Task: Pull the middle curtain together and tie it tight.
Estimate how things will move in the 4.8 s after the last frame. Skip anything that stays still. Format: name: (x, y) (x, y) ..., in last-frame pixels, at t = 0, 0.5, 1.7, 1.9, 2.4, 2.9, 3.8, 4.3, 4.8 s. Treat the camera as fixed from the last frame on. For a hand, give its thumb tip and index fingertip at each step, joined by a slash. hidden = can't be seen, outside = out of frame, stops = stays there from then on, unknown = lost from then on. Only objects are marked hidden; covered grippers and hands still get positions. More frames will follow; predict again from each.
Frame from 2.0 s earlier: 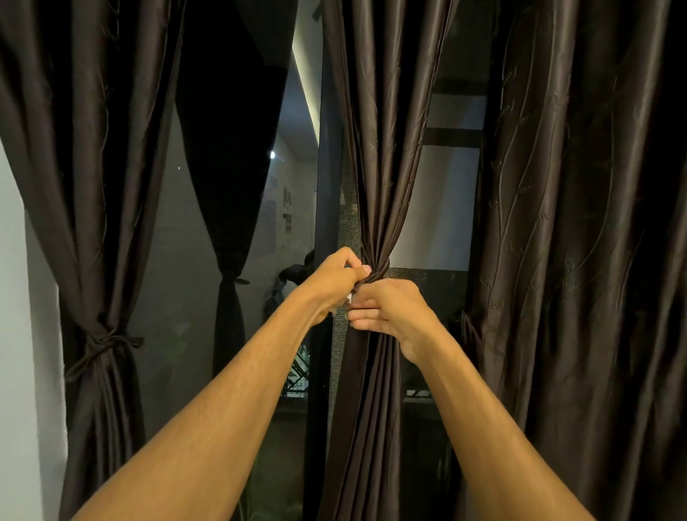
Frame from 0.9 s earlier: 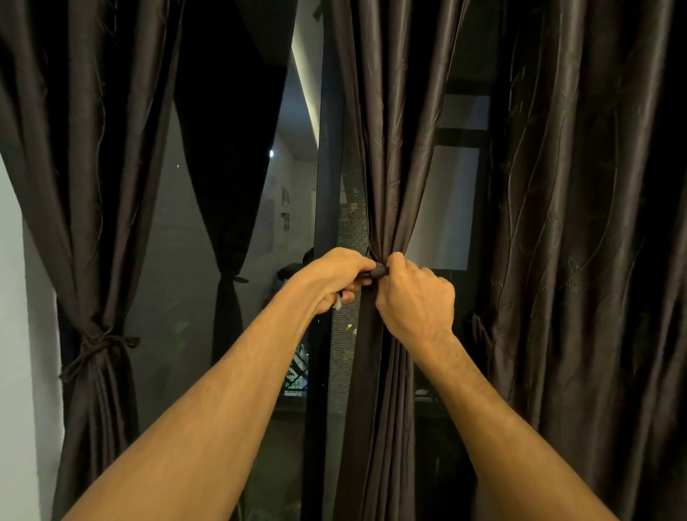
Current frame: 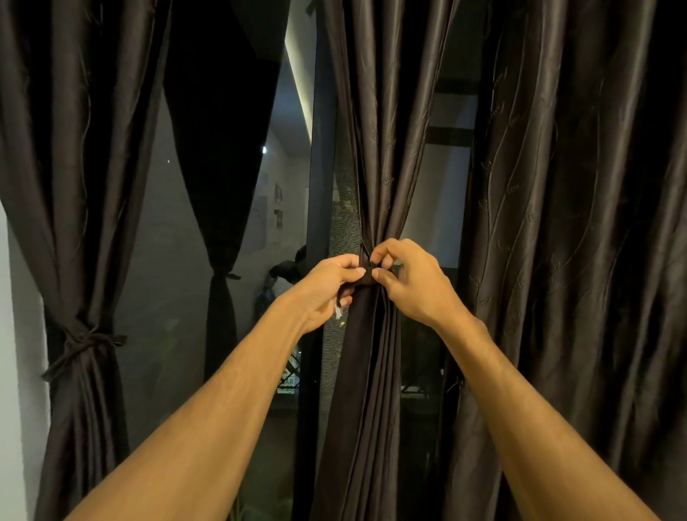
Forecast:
dark brown satin curtain: (383, 220) (374, 216) (381, 216) (382, 213) (388, 216) (387, 219) (375, 233) stops
brown tieback with white ends: (367, 273) (364, 271) (371, 271) (372, 269) (381, 262) (378, 262) (368, 261) stops
left hand: (361, 274)/(371, 274) (353, 272)/(363, 276) (365, 285)/(365, 278) (369, 282)/(369, 279) (357, 283)/(354, 289) (353, 286)/(346, 292) (408, 358)/(402, 368) (458, 333)/(440, 310) (476, 322)/(453, 294)
right hand: (372, 269)/(369, 262) (382, 261)/(380, 260) (385, 264)/(384, 261) (387, 266)/(378, 254) (403, 253)/(406, 250) (407, 250)/(403, 248) (413, 355)/(403, 351) (497, 382)/(483, 377) (512, 368)/(521, 336)

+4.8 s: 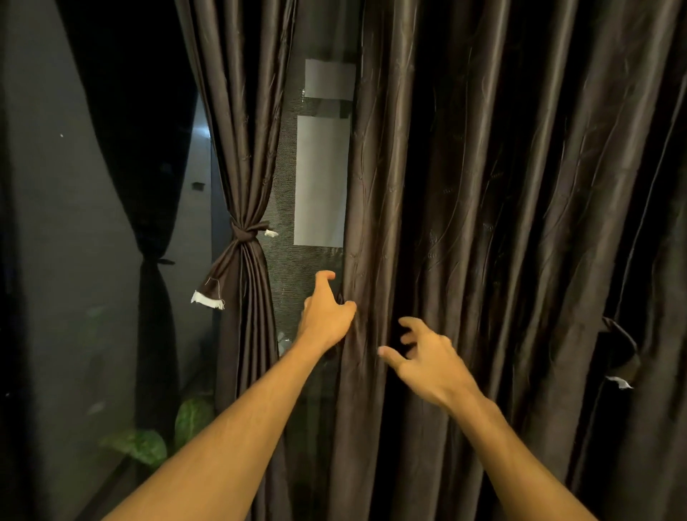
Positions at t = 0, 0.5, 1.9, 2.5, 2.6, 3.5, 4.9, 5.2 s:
dark brown satin curtain: (472, 247) (487, 243) (493, 230) (521, 232) (527, 233) (540, 226) (549, 280) (550, 283)
left hand: (353, 301)/(336, 273) (361, 298)/(361, 288) (355, 301)/(351, 295) (396, 299)/(394, 310) (405, 301)/(402, 310) (423, 302)/(413, 308) (448, 304)/(437, 309) (448, 301)/(439, 311)
right hand: (378, 346)/(402, 314) (384, 343)/(399, 287) (377, 328)/(392, 307) (408, 350)/(412, 298) (394, 339)/(394, 304) (402, 351)/(399, 327) (463, 339)/(456, 300) (448, 347)/(437, 314)

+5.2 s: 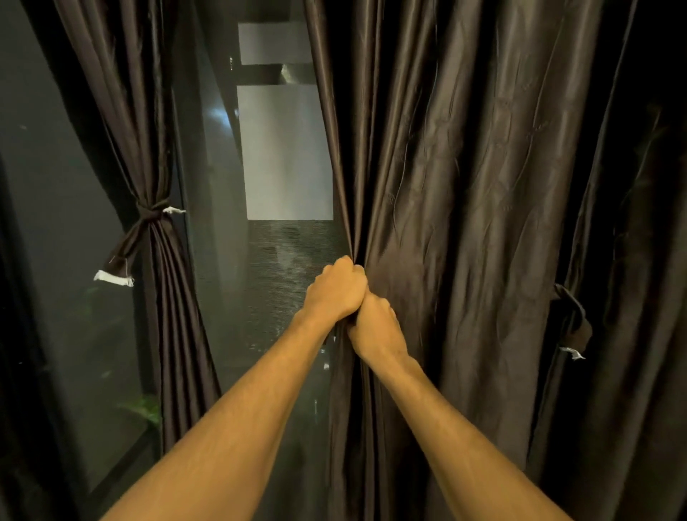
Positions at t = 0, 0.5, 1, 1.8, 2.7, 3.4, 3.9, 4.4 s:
dark brown satin curtain: (445, 242) (453, 246) (460, 245) (452, 238) (436, 237) (431, 237) stops
left hand: (353, 266)/(352, 276) (357, 266)/(352, 273) (372, 271)/(368, 276) (390, 267)/(384, 271) (413, 258)/(397, 271) (393, 266)/(389, 273) (391, 265)/(384, 276) (399, 268)/(397, 275)
right hand: (356, 312)/(353, 280) (350, 319)/(352, 300) (373, 313)/(371, 291) (454, 284)/(491, 273) (395, 306)/(391, 300) (379, 316)/(384, 287) (459, 296)/(498, 279) (471, 292)/(471, 288)

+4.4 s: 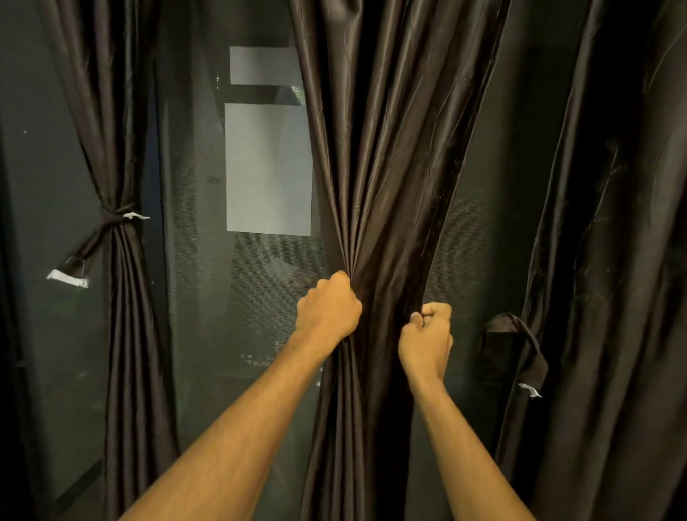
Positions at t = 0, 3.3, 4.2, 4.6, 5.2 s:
dark brown satin curtain: (381, 256) (366, 254) (365, 248) (368, 253) (364, 261)
brown tieback with white ends: hidden (388, 301) (374, 317) (361, 320) (352, 325)
left hand: (347, 289)/(344, 295) (389, 289)/(385, 299) (389, 274)/(346, 278) (368, 282)/(368, 289) (357, 303)/(346, 298)

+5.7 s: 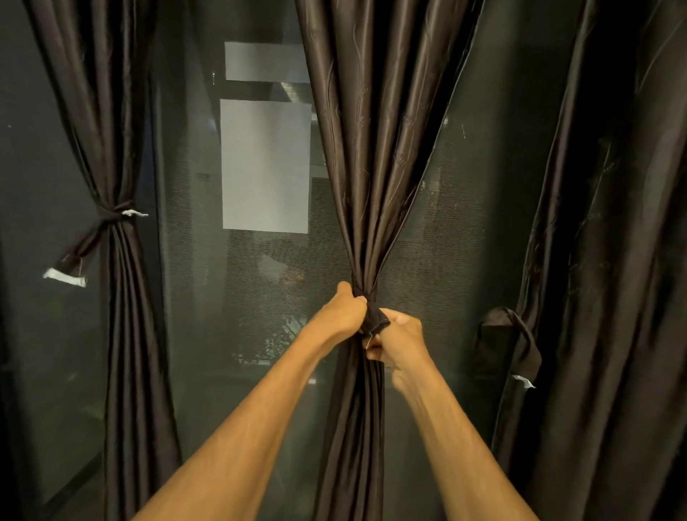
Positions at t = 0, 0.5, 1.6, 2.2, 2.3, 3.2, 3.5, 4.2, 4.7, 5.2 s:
brown tieback with white ends: (371, 318) (360, 316) (361, 310) (366, 311) (364, 310) (365, 310) (363, 310) (353, 307) stops
left hand: (359, 294)/(352, 290) (363, 291)/(364, 298) (365, 301)/(365, 310) (367, 303)/(353, 308) (365, 303)/(352, 307) (363, 305)/(359, 311) (356, 306)/(355, 306) (344, 315)/(353, 310) (342, 309)/(353, 313) (345, 309)/(352, 317)
right hand: (362, 312)/(355, 320) (362, 328)/(359, 322) (371, 310)/(369, 303) (379, 306)/(387, 312) (379, 304)/(385, 317) (377, 309)/(382, 319) (366, 315)/(359, 311) (360, 293)/(360, 293) (363, 295)/(361, 299) (361, 321)/(362, 316)

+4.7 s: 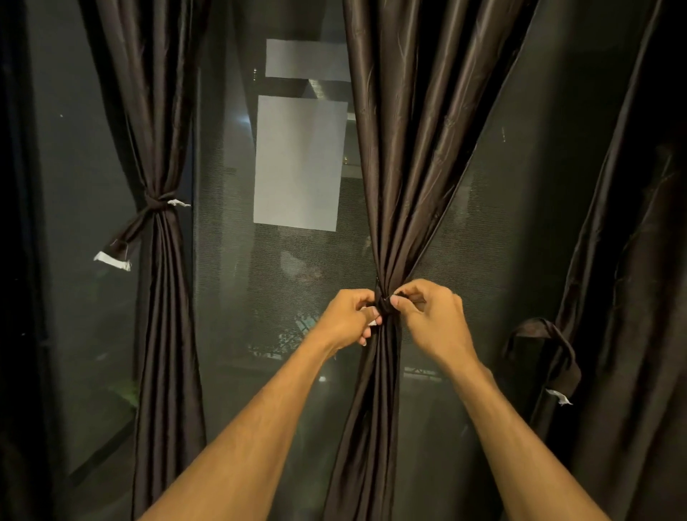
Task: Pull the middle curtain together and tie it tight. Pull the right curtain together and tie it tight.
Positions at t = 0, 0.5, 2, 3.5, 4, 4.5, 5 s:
brown tieback with white ends: (385, 305) (386, 305) (393, 297) (392, 290) stops
dark brown satin curtain: (631, 290) (631, 290) (631, 290) (631, 290) outside outside outside
left hand: (374, 309)/(385, 313) (376, 309)/(384, 318) (367, 321)/(373, 325) (606, 342)/(549, 304) (633, 349)/(613, 320) outside/(652, 320) (676, 347)/(641, 322)
right hand: (397, 296)/(395, 299) (393, 322)/(395, 317) (424, 291)/(424, 294) (667, 357)/outside (644, 387)/(644, 339) (654, 405)/(642, 371) (628, 405)/(618, 384)

